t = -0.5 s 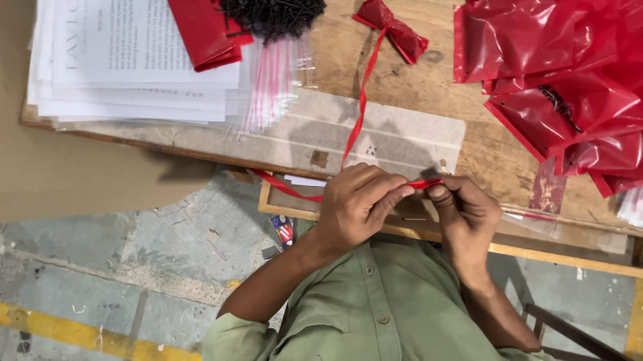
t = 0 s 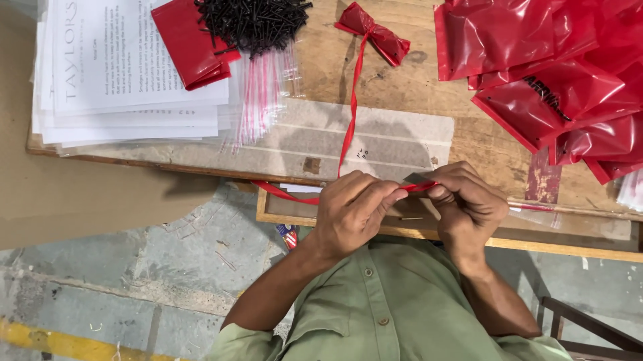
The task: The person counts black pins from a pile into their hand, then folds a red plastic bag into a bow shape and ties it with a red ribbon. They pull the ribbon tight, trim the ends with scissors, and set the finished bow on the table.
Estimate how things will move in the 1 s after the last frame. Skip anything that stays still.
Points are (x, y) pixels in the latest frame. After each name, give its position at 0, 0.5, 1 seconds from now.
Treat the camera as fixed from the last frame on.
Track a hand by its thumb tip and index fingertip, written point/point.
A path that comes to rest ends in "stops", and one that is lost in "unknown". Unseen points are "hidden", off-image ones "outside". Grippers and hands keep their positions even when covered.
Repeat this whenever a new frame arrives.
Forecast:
red ribbon: (345, 152) (318, 148) (319, 124)
small metal blade: hidden (495, 149) (357, 69)
left hand: (404, 193)/(396, 188) (369, 190)/(369, 176) (344, 183)/(352, 156)
right hand: (429, 184)/(425, 182) (510, 159)/(499, 165) (385, 64)/(382, 52)

